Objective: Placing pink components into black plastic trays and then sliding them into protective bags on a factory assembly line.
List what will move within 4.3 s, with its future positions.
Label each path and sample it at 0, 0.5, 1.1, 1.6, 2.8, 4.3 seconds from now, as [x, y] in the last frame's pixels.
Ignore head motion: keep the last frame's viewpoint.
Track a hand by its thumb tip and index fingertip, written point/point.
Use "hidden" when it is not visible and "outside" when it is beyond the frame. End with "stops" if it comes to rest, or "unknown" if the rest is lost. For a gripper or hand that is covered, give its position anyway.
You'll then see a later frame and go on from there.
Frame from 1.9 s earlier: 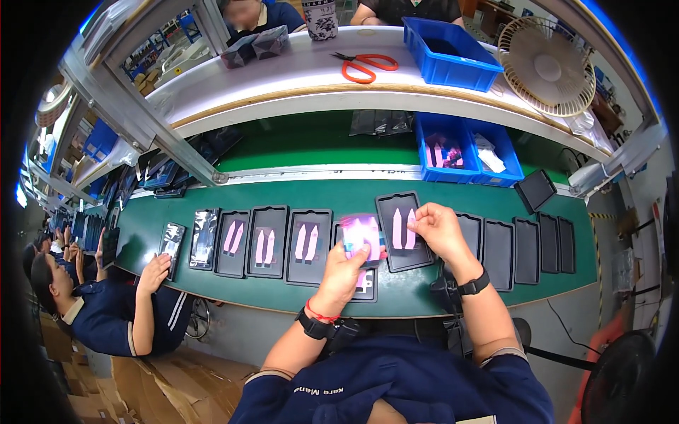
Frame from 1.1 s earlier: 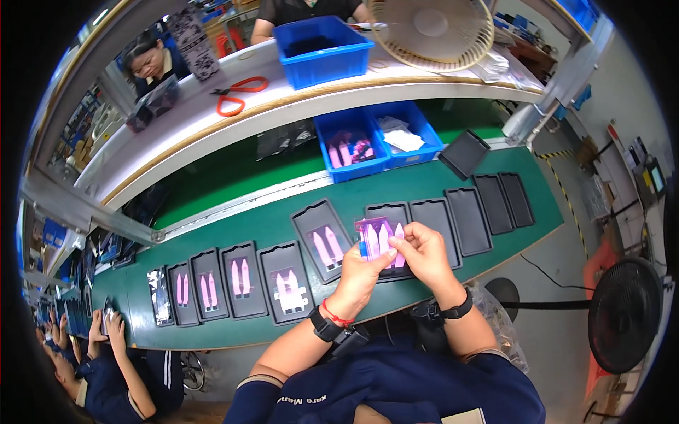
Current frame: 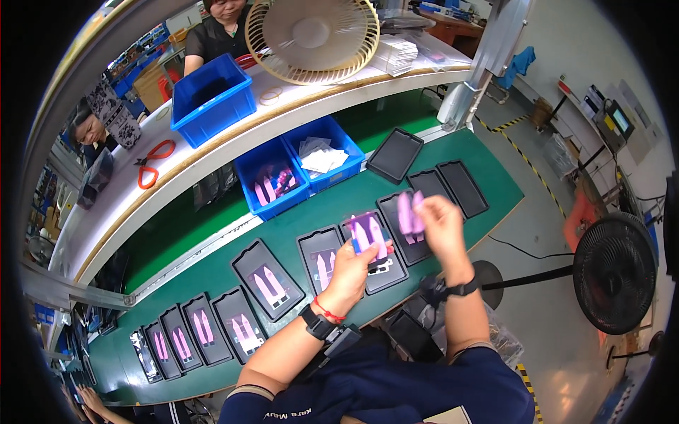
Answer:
stack of pink component packets: [367, 235] [376, 232] [271, 176] [275, 181] stops
pink component packet: [411, 212] [430, 207] stops
pink component packet: hidden [398, 230] [457, 206] stops
stack of white paper packets: [323, 158] [323, 158] [323, 158] [323, 158] [341, 143] [183, 367]
left hand: [379, 244]/[378, 235] [385, 240]/[386, 234] [278, 176]/[254, 162] [299, 205]/[284, 178] [262, 286]/[263, 278] [185, 363]/[174, 351]
right hand: [416, 209]/[419, 212] [407, 219]/[410, 218] [461, 203]/[466, 199] [336, 153]/[350, 150] [337, 136]/[342, 126] [182, 357]/[175, 355]

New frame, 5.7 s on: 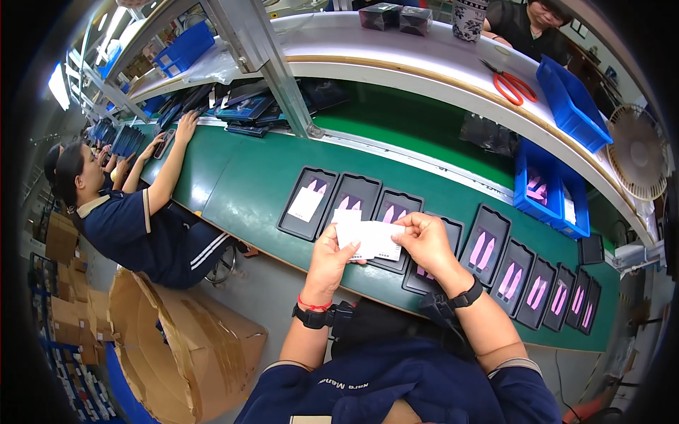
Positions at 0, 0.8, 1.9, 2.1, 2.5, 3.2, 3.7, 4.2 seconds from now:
stack of white paper packets: [356, 240] [395, 249] [467, 258] [479, 269] [498, 277] [516, 284] [528, 291] [538, 290]
white paper packet: hidden hidden [464, 258] [484, 277] hidden hidden hidden hidden
white paper packet: hidden hidden hidden hidden [489, 280] [519, 296] [514, 298] [509, 299]
white paper packet: hidden hidden hidden hidden hidden hidden [533, 301] [549, 299]
left hand: [358, 241]/[356, 225] [400, 253]/[401, 237] [473, 262]/[476, 243] [485, 271]/[489, 260] [502, 281]/[508, 268] [518, 286]/[520, 280] [531, 296]/[535, 289] [539, 291]/[542, 284]
right hand: [394, 237]/[393, 228] [432, 256]/[436, 250] [485, 263]/[487, 248] [502, 277]/[508, 267] [514, 287]/[519, 273] [540, 295]/[543, 295] [545, 301]/[549, 296] [563, 295]/[563, 293]

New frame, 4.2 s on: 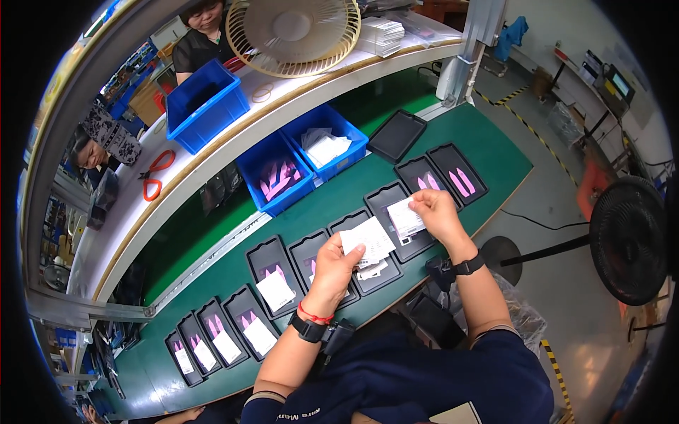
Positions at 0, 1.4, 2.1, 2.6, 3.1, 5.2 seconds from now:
black plastic tray: [184, 358] [184, 358] [184, 358] [184, 358] [184, 358] [170, 377]
black plastic tray: [199, 346] [199, 346] [199, 346] [199, 346] [199, 346] [177, 352]
stack of white paper packets: [367, 242] [376, 230] [323, 147] stops
white paper packet: hidden [392, 226] [464, 182] stops
left hand: [364, 246]/[364, 235] [378, 233]/[378, 222] [312, 150]/[295, 136] [308, 210]/[307, 198] [214, 196]/[215, 177] [204, 369]/[178, 357]
right hand: [410, 204]/[410, 201] [397, 223]/[402, 225] [427, 221]/[426, 202] [453, 201]/[463, 174] [434, 215]/[446, 186] [186, 342]/[178, 325]

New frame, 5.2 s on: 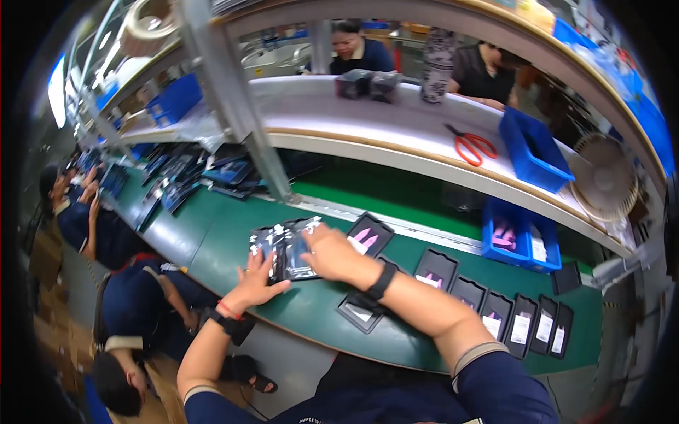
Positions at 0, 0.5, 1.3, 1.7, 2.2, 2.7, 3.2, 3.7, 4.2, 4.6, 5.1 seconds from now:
black plastic tray: [262, 258] [258, 248] [258, 248] [258, 248] [258, 248] [258, 248] [258, 248] [258, 248] [252, 263] [248, 280] [248, 280]
black plastic tray: [300, 252] [283, 261] [283, 261] [283, 261] [283, 261] [283, 261] [283, 261] [283, 261] [274, 264] [277, 258] [277, 258]
black plastic tray: [366, 237] [368, 246] [328, 266] [327, 267] [328, 265] [328, 265] [328, 265] [328, 265] [311, 263] [317, 259] [317, 259]
black plastic tray: [366, 302] [366, 302] [366, 302] [366, 302] [379, 296] [368, 281] [369, 278] [372, 275] [351, 269] stops
white paper packet: [360, 311] [360, 311] [360, 311] [360, 311] [374, 305] [363, 290] [365, 286] hidden hidden hidden hidden
shiny anti-static bag: [262, 249] [258, 246] [258, 246] [258, 246] [258, 246] [258, 246] [258, 246] [258, 246] [251, 260] [248, 280] [248, 280]
shiny anti-static bag: [299, 248] [283, 259] [283, 259] [283, 259] [283, 259] [283, 259] [283, 259] [283, 259] [274, 263] [277, 256] [277, 256]
shiny anti-static bag: hidden hidden [328, 263] [328, 264] [328, 263] [328, 263] [328, 263] [328, 263] [311, 262] [317, 257] [317, 257]
shiny anti-static bag: hidden hidden hidden hidden hidden hidden hidden [372, 273] [353, 268] stops
left hand: [295, 285]/[276, 249] [345, 279]/[365, 253] [314, 295]/[326, 264] [328, 306]/[327, 275] [358, 338]/[376, 320] [350, 314]/[369, 305] [356, 312]/[373, 294] [356, 309]/[372, 292] [354, 304]/[362, 280] [390, 247]/[399, 242] [438, 313]/[435, 308]
right hand: [316, 254]/[320, 234] [460, 208]/[452, 183] [379, 251]/[368, 243] [470, 193]/[470, 175] [476, 180]/[476, 165] [479, 171]/[481, 157] [454, 177]/[454, 169] [394, 281]/[395, 244] [458, 350]/[473, 315] [398, 355]/[404, 348] [377, 370]/[373, 361]

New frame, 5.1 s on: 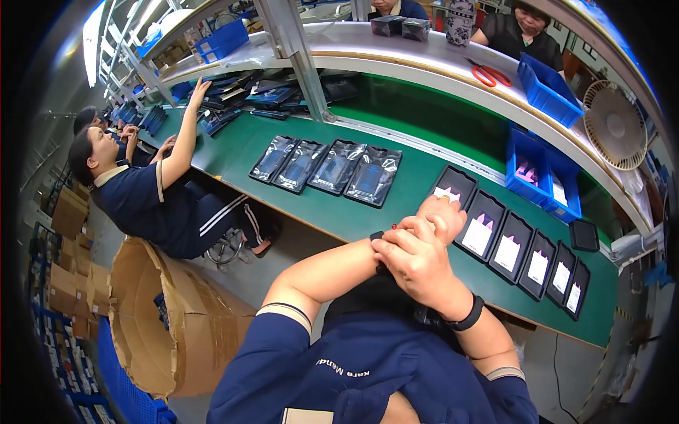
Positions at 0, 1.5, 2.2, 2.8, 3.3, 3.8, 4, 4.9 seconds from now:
left hand: [451, 227]/[448, 222] [440, 158]/[432, 161] [442, 227]/[447, 200] [399, 219]/[380, 170] [321, 295]/[328, 282] [261, 353]/[269, 349] [266, 345]/[275, 342] [293, 326]/[306, 326]
right hand: [384, 259]/[381, 244] [390, 250]/[395, 237] [434, 233]/[437, 221] [416, 216]/[421, 211] [423, 280]/[421, 247] outside outside outside/[472, 417]

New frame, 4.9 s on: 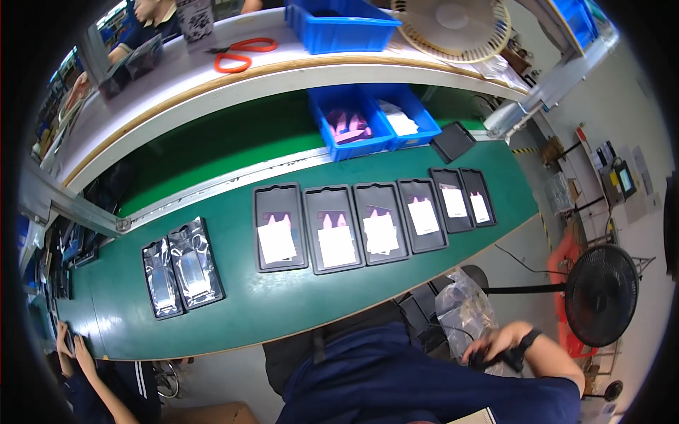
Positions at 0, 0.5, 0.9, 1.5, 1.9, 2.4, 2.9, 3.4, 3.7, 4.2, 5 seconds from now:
black plastic tray: [161, 279] [161, 279] [161, 279] [161, 279] [125, 293] [123, 280] hidden hidden hidden hidden hidden
black plastic tray: [195, 265] [195, 265] [195, 265] [195, 265] [144, 291] [131, 299] stops
black plastic tray: [279, 227] [279, 227] [279, 227] [228, 248] [167, 276] [156, 285] stops
black plastic tray: [332, 229] [332, 229] [332, 229] [274, 240] [202, 278] [190, 291] stops
black plastic tray: [381, 223] [381, 223] [381, 223] [319, 228] [242, 267] [229, 283] stops
black plastic tray: [422, 215] [422, 215] [422, 215] [369, 230] [298, 257] [281, 258] stops
black plastic tray: [451, 200] [451, 200] [451, 200] [394, 204] [334, 230] [329, 233] stops
black plastic tray: [477, 197] [477, 197] [477, 197] [438, 205] [389, 222] [386, 232] stops
white paper packet: [276, 242] [276, 242] [276, 242] [231, 261] [169, 289] [158, 298] stops
white paper packet: [336, 246] [336, 246] [336, 246] [262, 275] [212, 293] [196, 309] stops
white paper packet: [480, 209] [480, 209] [480, 209] [436, 221] [381, 242] [376, 256] stops
shiny anti-static bag: [161, 278] [161, 278] [161, 278] [161, 278] [125, 293] [123, 280] hidden hidden hidden hidden hidden
shiny anti-static bag: [195, 264] [195, 264] [195, 264] [195, 264] [143, 291] [131, 299] stops
left hand: [267, 418]/[275, 406] [371, 318]/[383, 294] [447, 251]/[454, 238] [422, 244]/[431, 221] [367, 273]/[376, 244] [372, 263]/[375, 240] [442, 211]/[442, 201] [457, 184]/[457, 174] [460, 193]/[457, 189] [457, 188]/[454, 183] [443, 179]/[444, 178]
right hand: [486, 364]/[464, 358] [515, 241]/[510, 240] [502, 266]/[495, 263] [518, 263]/[512, 256] [485, 226]/[477, 223] [433, 200]/[423, 200] [401, 145]/[400, 146] [375, 138]/[376, 138] [377, 151]/[387, 146] [399, 109]/[401, 112] [425, 149]/[417, 141]

